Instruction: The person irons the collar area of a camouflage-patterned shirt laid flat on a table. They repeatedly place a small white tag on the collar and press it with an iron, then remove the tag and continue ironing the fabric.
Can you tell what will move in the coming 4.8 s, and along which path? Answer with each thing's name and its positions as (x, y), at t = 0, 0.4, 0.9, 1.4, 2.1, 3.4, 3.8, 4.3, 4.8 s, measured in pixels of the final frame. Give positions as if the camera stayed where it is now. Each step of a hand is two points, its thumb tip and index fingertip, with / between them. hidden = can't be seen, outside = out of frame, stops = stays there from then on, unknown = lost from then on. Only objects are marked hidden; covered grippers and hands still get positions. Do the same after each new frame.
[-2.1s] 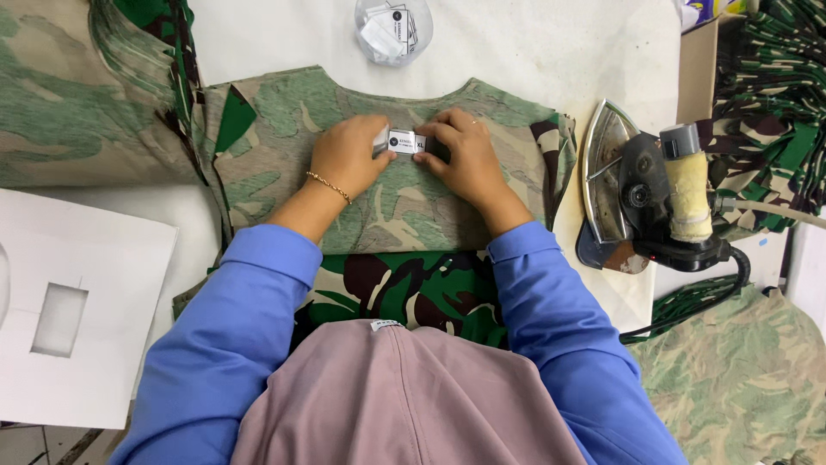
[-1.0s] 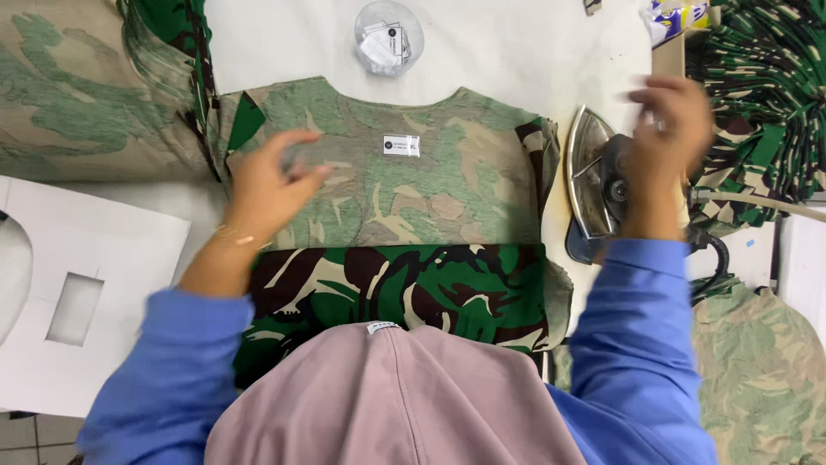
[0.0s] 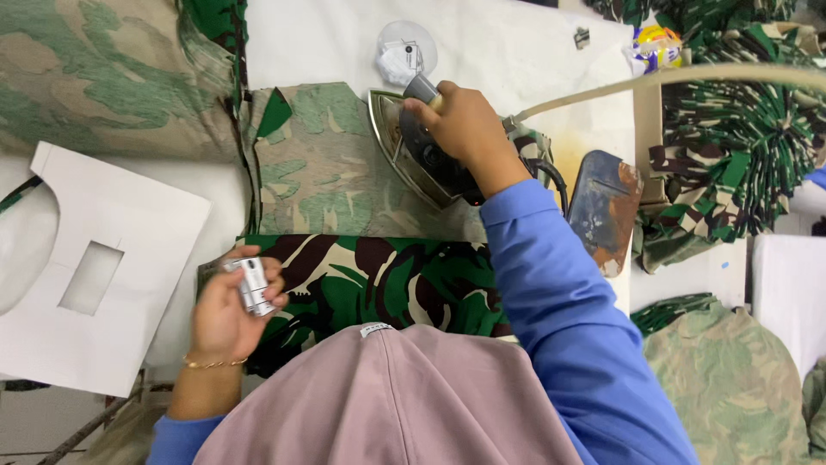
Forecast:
steam iron: (432, 152) (512, 188) (615, 214) (626, 209) stops
stack of white tags: (252, 284) (273, 281) (285, 312) (255, 371) (296, 389) (260, 244) (308, 155) (312, 92) (317, 90)
camouflage shirt panel: (377, 283) (377, 283) (377, 283) (398, 287) (399, 293) (404, 251) (402, 204) (399, 173) (398, 171)
left hand: (245, 276)/(255, 254) (270, 265)/(289, 245) (295, 282)/(292, 283) (278, 364)/(272, 366) (323, 383)/(310, 361) (277, 243)/(278, 235) (325, 166)/(311, 154) (320, 95)/(310, 95) (323, 102)/(311, 81)
right hand: (405, 101)/(439, 112) (534, 130)/(525, 140) (628, 171)/(668, 157) (317, 337)/(326, 328) (383, 316)/(357, 303) (531, 267)/(532, 251) (476, 173)/(480, 145) (495, 124)/(493, 113) (484, 127)/(481, 106)

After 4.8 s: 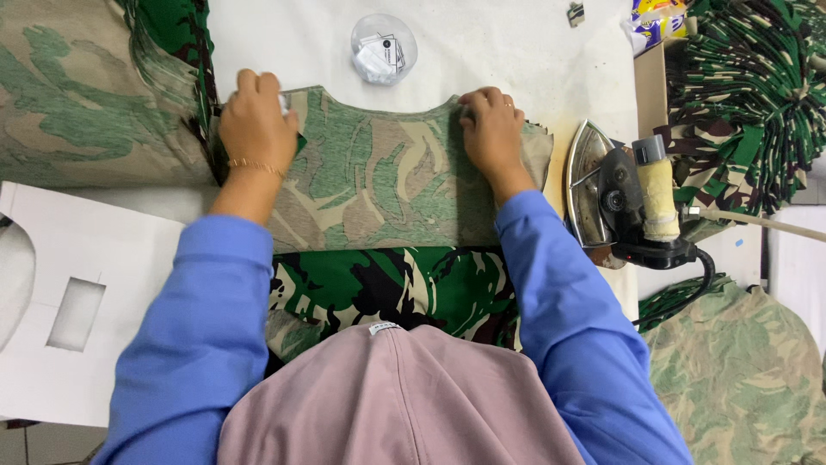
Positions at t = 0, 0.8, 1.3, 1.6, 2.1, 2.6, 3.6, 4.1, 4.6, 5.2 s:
stack of white tags: (283, 103) hidden hidden hidden hidden hidden (364, 294) (368, 285) (353, 229) (368, 151)
white size tag: hidden hidden hidden hidden hidden hidden (372, 282) (381, 302) (394, 220) (394, 151)
left hand: (291, 114)/(274, 95) (378, 166)/(385, 130) (437, 134)/(449, 117) (428, 185)/(426, 188) (331, 153)/(357, 139) (361, 189)/(375, 166) (352, 255)/(385, 225) (352, 247)/(380, 236) (379, 236)/(371, 226) (378, 165)/(375, 139)
right hand: (468, 124)/(462, 103) (454, 195)/(453, 173) (432, 196)/(440, 158) (429, 158)/(444, 117) (436, 166)/(446, 121) (473, 189)/(491, 147) (362, 301)/(366, 269) (381, 298)/(379, 296) (398, 226)/(399, 214) (400, 160)/(402, 138)

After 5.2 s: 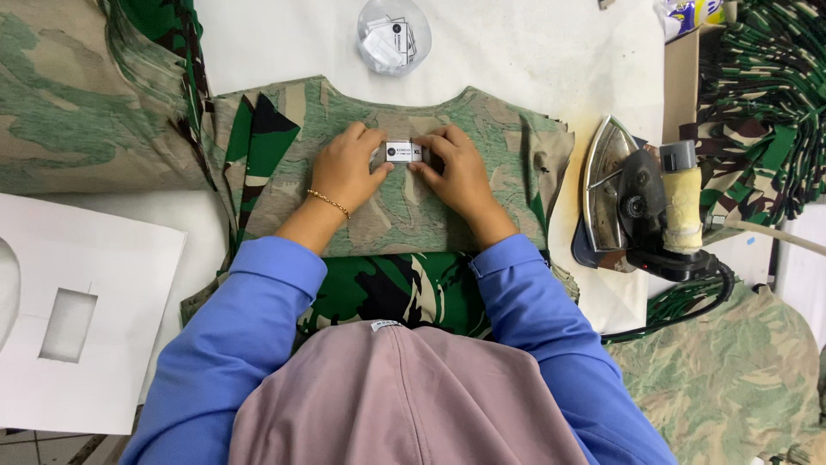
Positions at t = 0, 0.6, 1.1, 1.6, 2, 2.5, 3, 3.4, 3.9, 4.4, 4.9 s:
steam iron: (645, 200) (645, 200) (641, 202) (443, 180) (466, 185) (643, 198) (651, 204) stops
stack of white tags: (377, 155) (369, 156) (282, 257) (291, 299) (300, 302) (272, 272) (317, 300) (350, 322) (356, 362) (333, 391) (307, 407)
camouflage shirt panel: (396, 289) (396, 289) (396, 289) (396, 289) (396, 289) (396, 289) (396, 289) (396, 289) (396, 289) (393, 307) (398, 308)
left hand: (388, 169)/(384, 142) (382, 173)/(379, 142) (291, 246)/(311, 212) (295, 288)/(309, 252) (308, 292)/(321, 257) (286, 267)/(299, 255) (303, 234)/(317, 218) (352, 316)/(364, 289) (365, 369)/(373, 345) (342, 392)/(350, 368) (306, 404)/(322, 384)
right hand: (411, 165)/(414, 141) (419, 166)/(429, 139) (648, 182)/(668, 194) (412, 168)/(442, 141) (437, 170)/(464, 170) (643, 181)/(675, 185) (451, 258)/(479, 211) (449, 282)/(474, 232) (426, 334)/(430, 321) (382, 352)/(389, 349) (392, 327)/(397, 327)

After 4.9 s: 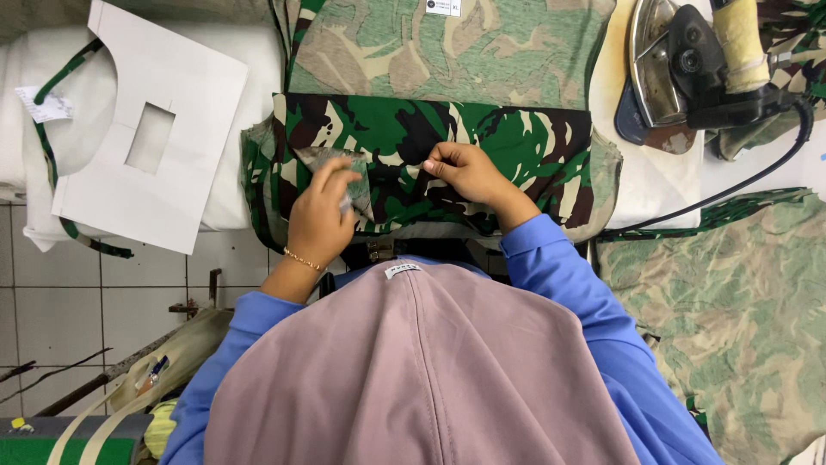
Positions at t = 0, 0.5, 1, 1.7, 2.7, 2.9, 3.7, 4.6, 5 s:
stack of white tags: (345, 204) (288, 165) (261, 128) outside outside (434, 23) (382, 37) (392, 84) (407, 117)
camouflage shirt panel: (432, 161) (434, 159) (427, 142) (424, 46) (434, 42) stops
left hand: (344, 204)/(359, 180) (317, 166)/(313, 156) (295, 129)/(284, 116) outside outside (429, 19)/outside (376, 26)/(396, 20) (395, 90)/(402, 62) (401, 91)/(428, 73)
right hand: (426, 168)/(431, 171) (399, 220)/(415, 173) (558, 172)/(549, 157) outside (428, 10)/outside (427, 101)/(448, 63) outside (531, 25)/outside (430, 90)/(428, 71)

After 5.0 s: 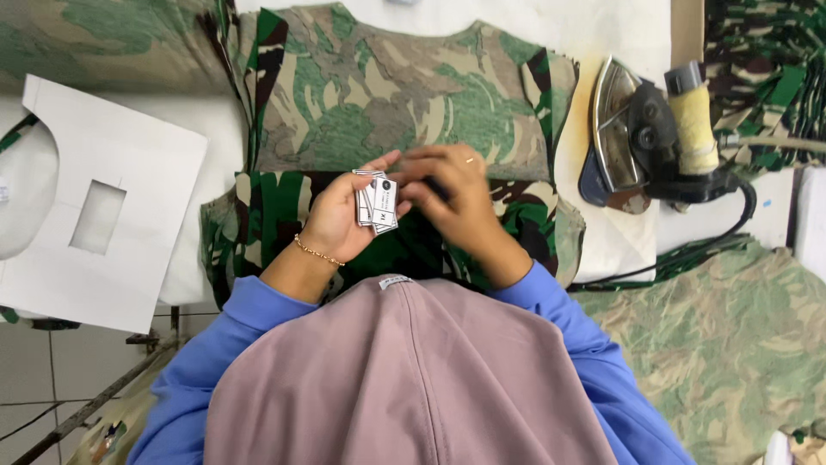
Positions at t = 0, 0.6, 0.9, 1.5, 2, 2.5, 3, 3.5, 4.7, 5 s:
steam iron: (656, 133) (656, 133) (656, 133) (656, 133) (656, 133) (656, 133) (656, 133) (656, 133) (576, 144) (443, 79)
stack of white tags: (376, 201) (378, 222) (373, 201) (383, 74) (384, 72) (385, 74) (371, 145) hidden (257, 171) (269, 176)
white size tag: (385, 200) (407, 228) (409, 218) (414, 71) stops
left hand: (370, 180)/(397, 156) (378, 195)/(399, 178) (398, 206)/(395, 196) (394, 94)/(390, 62) (394, 86)/(394, 61) (390, 88)/(384, 64) (371, 148)/(373, 149) (400, 85)/(393, 60) (275, 165)/(289, 174) (290, 171)/(300, 178)
right hand: (399, 192)/(397, 172) (413, 218)/(417, 214) (407, 209)/(409, 181) (416, 67)/(417, 57) (416, 81)/(424, 57) (414, 79)/(426, 50) (415, 126)/(417, 103) (418, 115)/(419, 85) (588, 101)/(619, 94) (411, 22)/(449, 29)

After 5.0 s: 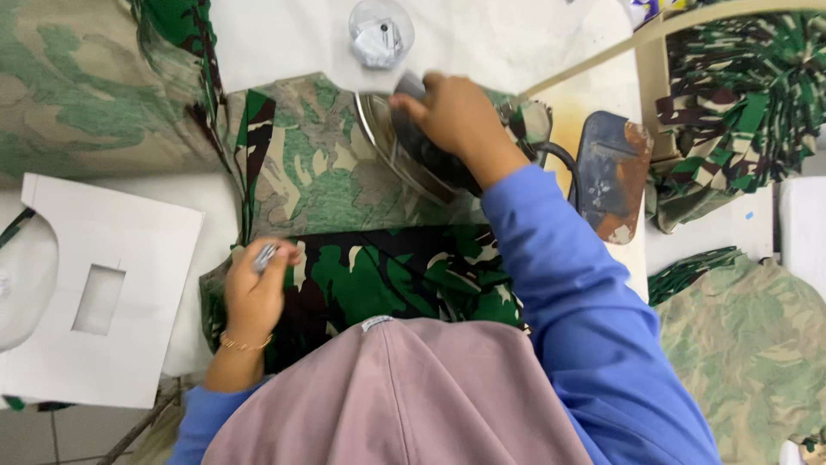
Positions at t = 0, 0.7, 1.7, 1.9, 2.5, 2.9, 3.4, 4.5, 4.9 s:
steam iron: (426, 146) (609, 176) (625, 173) stops
stack of white tags: (265, 257) (277, 285) (238, 361) (258, 320) (170, 362) (195, 359) (200, 353) (256, 103) (384, 178)
camouflage shirt panel: (387, 275) (387, 275) (393, 288) (394, 285) (390, 287) (399, 289) (401, 291) (389, 158) (394, 150)
left hand: (284, 250)/(295, 255) (289, 274)/(300, 273) (256, 349)/(250, 346) (273, 317)/(259, 316) (198, 343)/(189, 334) (223, 372)/(233, 329) (236, 323)/(222, 332) (232, 115)/(240, 110) (381, 172)/(383, 167)
right hand: (391, 106)/(427, 105) (608, 122)/(626, 128) (325, 342)/(336, 333) (324, 344)/(336, 334) (498, 329)/(482, 314) (551, 323)/(547, 320) (583, 305)/(567, 292) (516, 110)/(516, 107) (408, 184)/(409, 147)

